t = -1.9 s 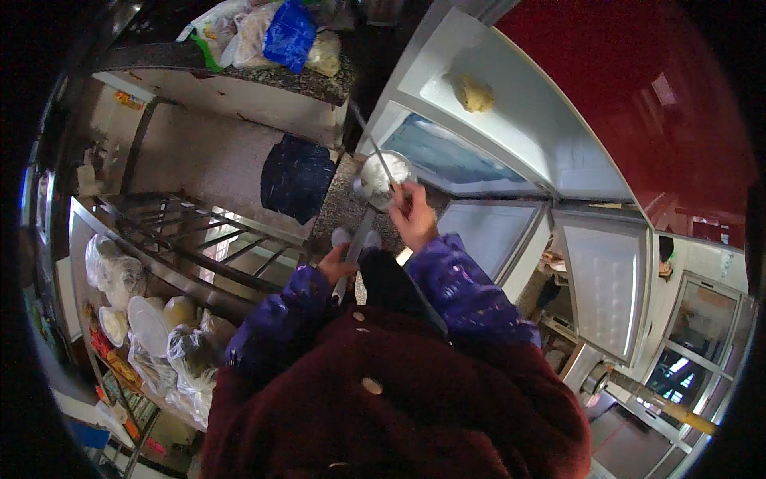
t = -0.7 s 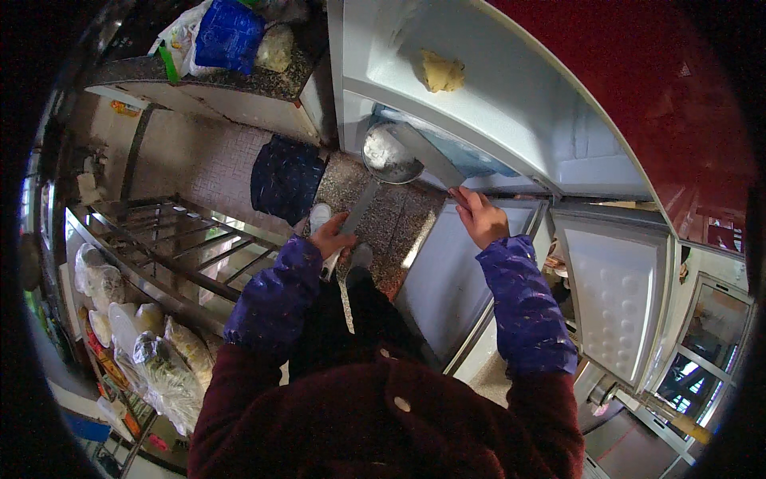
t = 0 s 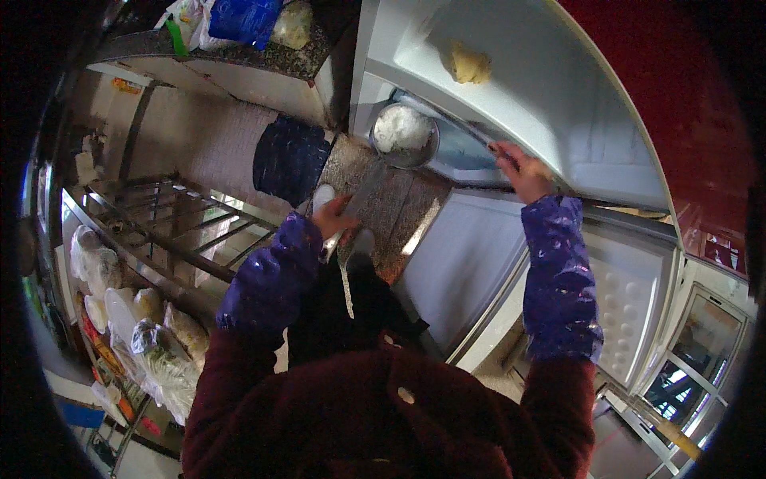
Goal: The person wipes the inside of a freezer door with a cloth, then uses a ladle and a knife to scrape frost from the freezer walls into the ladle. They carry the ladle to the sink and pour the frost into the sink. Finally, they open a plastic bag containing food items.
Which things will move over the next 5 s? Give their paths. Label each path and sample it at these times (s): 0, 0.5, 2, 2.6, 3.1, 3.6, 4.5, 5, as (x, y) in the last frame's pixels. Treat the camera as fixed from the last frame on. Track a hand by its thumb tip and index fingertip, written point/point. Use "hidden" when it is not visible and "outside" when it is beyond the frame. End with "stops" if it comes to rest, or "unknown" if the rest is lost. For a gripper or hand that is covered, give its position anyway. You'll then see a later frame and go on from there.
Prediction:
metal ladle: (402, 138) (400, 140) (399, 141) (407, 146) (417, 152) (420, 153) (441, 166) (432, 168)
cleaver with reddish handle: (461, 123) (446, 114) (446, 110) (470, 124) (477, 145) (486, 149) (508, 170) (478, 170)
left hand: (356, 222)/(356, 196) (357, 222)/(355, 195) (363, 220)/(361, 196) (374, 223)/(372, 201) (383, 227)/(382, 202) (385, 227)/(384, 205) (405, 235)/(405, 209) (406, 235)/(404, 206)
right hand: (501, 162)/(500, 143) (490, 142)/(495, 130) (487, 138)/(485, 121) (509, 158)/(506, 136) (513, 185)/(515, 164) (520, 193)/(523, 171) (529, 219)/(536, 198) (485, 228)/(500, 230)

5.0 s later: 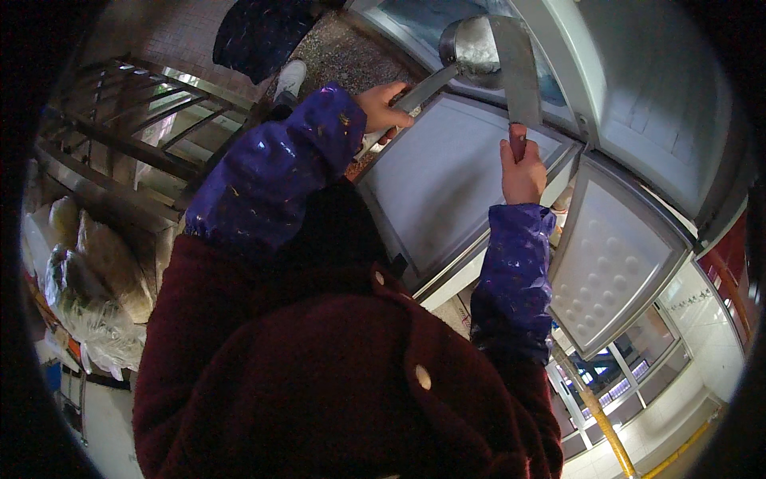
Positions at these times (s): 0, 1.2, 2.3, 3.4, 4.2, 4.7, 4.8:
metal ladle: (469, 54) (481, 57) (481, 56) (490, 63) (485, 66) (473, 60) (474, 60)
cleaver with reddish handle: (517, 78) (528, 78) (519, 51) (544, 87) (534, 81) (533, 101) (535, 89)
left hand: (414, 122)/(414, 88) (413, 124)/(419, 103) (421, 124)/(421, 99) (424, 123)/(427, 98) (430, 121)/(427, 93) (434, 128)/(434, 105) (433, 130)/(433, 107)
right hand: (507, 143)/(520, 151) (507, 134)/(524, 135) (499, 97)/(516, 87) (522, 126)/(539, 117) (554, 105)/(559, 101) (539, 163)/(554, 152) (544, 152)/(559, 142)

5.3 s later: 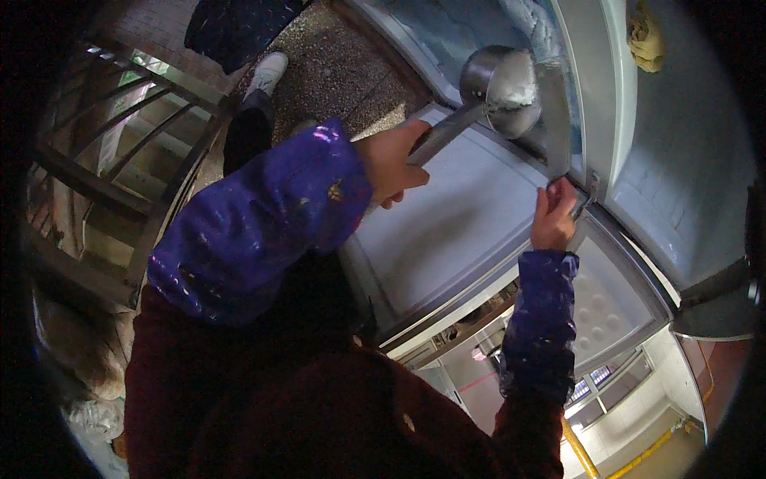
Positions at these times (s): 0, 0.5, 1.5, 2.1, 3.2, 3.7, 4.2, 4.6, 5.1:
metal ladle: (499, 93) (493, 74) (487, 76) (491, 73) (486, 70) (495, 82) (497, 79) (500, 80) (366, 81)
cleaver with reddish handle: (555, 123) (561, 105) (553, 89) (559, 94) (559, 83) (570, 78) (545, 96) (633, 125) (668, 89)
left hand: (426, 180)/(430, 137) (404, 173)/(410, 125) (394, 168)/(401, 120) (399, 171)/(407, 124) (392, 167)/(397, 121) (399, 173)/(409, 128) (405, 162)/(409, 119) (390, 178)/(395, 130) (285, 245)/(276, 185)
right hand: (546, 186)/(564, 177) (540, 173)/(556, 168) (533, 149)/(552, 148) (543, 156)/(559, 155) (553, 142)/(565, 137) (571, 133)/(569, 135) (559, 152)/(563, 153) (613, 179)/(626, 181) (531, 87)/(527, 80)

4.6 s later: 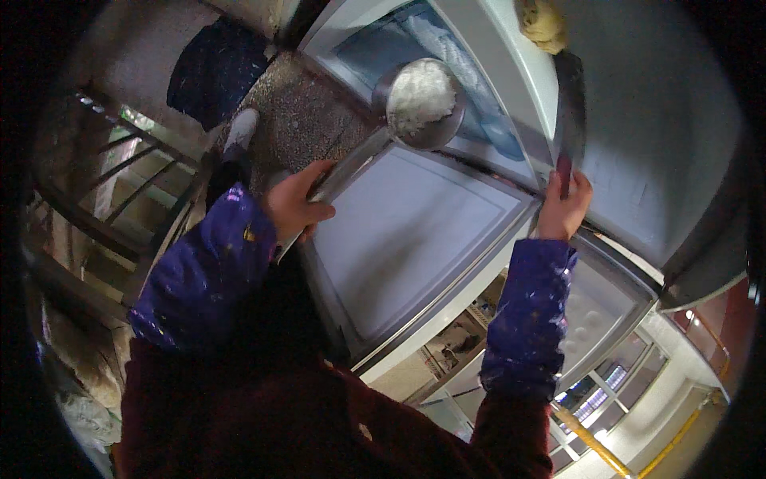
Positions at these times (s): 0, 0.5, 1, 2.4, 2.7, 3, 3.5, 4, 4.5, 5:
metal ladle: (415, 108) (304, 133) (264, 145) (248, 145) (236, 114) (193, 110) (85, 153) (54, 135) hidden (140, 217)
cleaver with reddish handle: (570, 114) (594, 68) stops
translucent blue freezer drawer: (431, 66) (431, 66) (407, 114) (427, 95) (427, 95) (427, 95) (427, 95) hidden hidden hidden
red freezer door with smooth white lining: (413, 239) (413, 239) (413, 239) (413, 239) (432, 267) (420, 262) (409, 242) (431, 132) (402, 112) (402, 112)
left hand: (330, 213)/(333, 172) (250, 279)/(241, 230) (221, 311)/(210, 259) (207, 323)/(196, 271) (200, 331)/(192, 282) (196, 356)/(186, 311) (173, 393)/(153, 347) (166, 380)/(133, 329) (278, 416)/(203, 354) (342, 398)/(276, 356)
right hand: (556, 172)/(572, 171) (464, 108)/(460, 102) (474, 155)/(447, 144) (410, 250)/(418, 254) (420, 316)/(446, 317) (405, 315)/(404, 318) (384, 261)/(378, 266) (391, 113)/(392, 110) (539, 43)/(543, 41) (508, 2)/outside

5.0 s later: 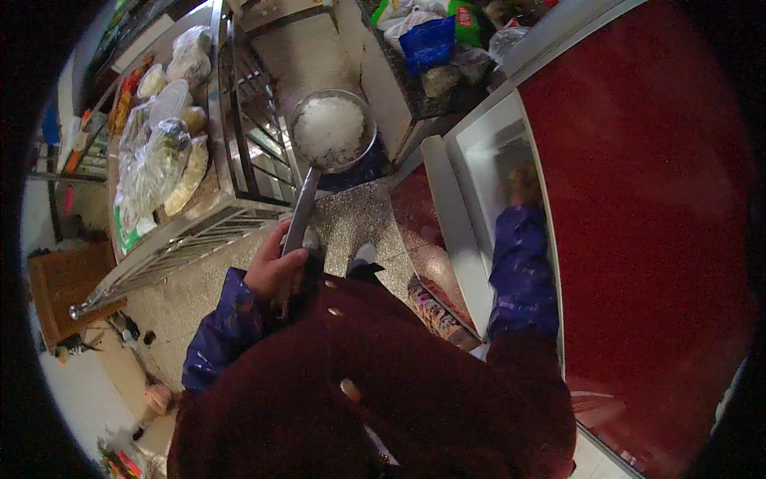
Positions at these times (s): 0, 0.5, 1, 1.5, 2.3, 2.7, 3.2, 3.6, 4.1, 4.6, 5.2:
metal ladle: (330, 138) (365, 139) (317, 137) (191, 118) (292, 116) (297, 129) (265, 112) (247, 79) (226, 27) outside outside
cleaver with reddish handle: (556, 218) (556, 218) (556, 218) hidden hidden hidden (560, 218) (427, 218) (354, 93) outside outside
yellow cloth: (521, 182) (482, 198) (424, 267) hidden hidden hidden hidden hidden hidden hidden outside
left hand: (305, 251)/(299, 223) (321, 242)/(319, 215) (283, 259)/(286, 226) (205, 267)/(200, 230) (251, 228)/(260, 210) (253, 252)/(257, 220) (233, 224)/(240, 199) (196, 195)/(212, 167) (179, 132)/(194, 112) (213, 37)/(211, 39) outside
right hand: (508, 168)/(513, 164) (480, 211)/(483, 194) (428, 259)/(434, 252) outside (530, 223)/(531, 223) (545, 201)/(552, 206) (544, 248)/(553, 253) (401, 284)/(421, 278) (372, 184)/(391, 163) outside outside

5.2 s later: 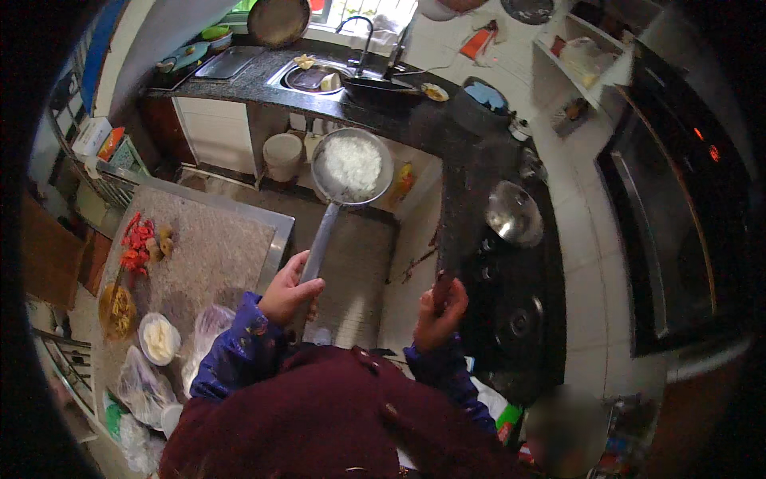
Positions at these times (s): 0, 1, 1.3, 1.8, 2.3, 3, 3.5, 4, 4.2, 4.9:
metal ladle: (349, 174) (344, 45) (360, 58) (374, 52) (340, 49) (314, 37) (320, 47) (317, 45) (313, 45) (320, 48)
cleaver with reddish handle: (451, 228) (411, 87) (424, 100) (423, 98) (396, 80) (368, 66) (338, 55) (323, 54) (318, 52) (325, 52)
left hand: (321, 286)/(318, 256) (320, 79)/(317, 76) (310, 79)/(321, 68) (316, 71)/(331, 58) (306, 67)/(310, 68) (281, 54)/(285, 56) (286, 56)/(292, 62) (284, 55)/(289, 60) (281, 56)/(286, 60) (286, 58)/(291, 64)
right hand: (420, 298)/(436, 285) (389, 116)/(396, 115) (385, 118)/(393, 120) (382, 114)/(389, 115) (365, 101)/(373, 101) (361, 82)/(368, 78) (328, 64)/(332, 69) (322, 60)/(323, 66) (323, 56)/(326, 63) (343, 54)/(341, 52)

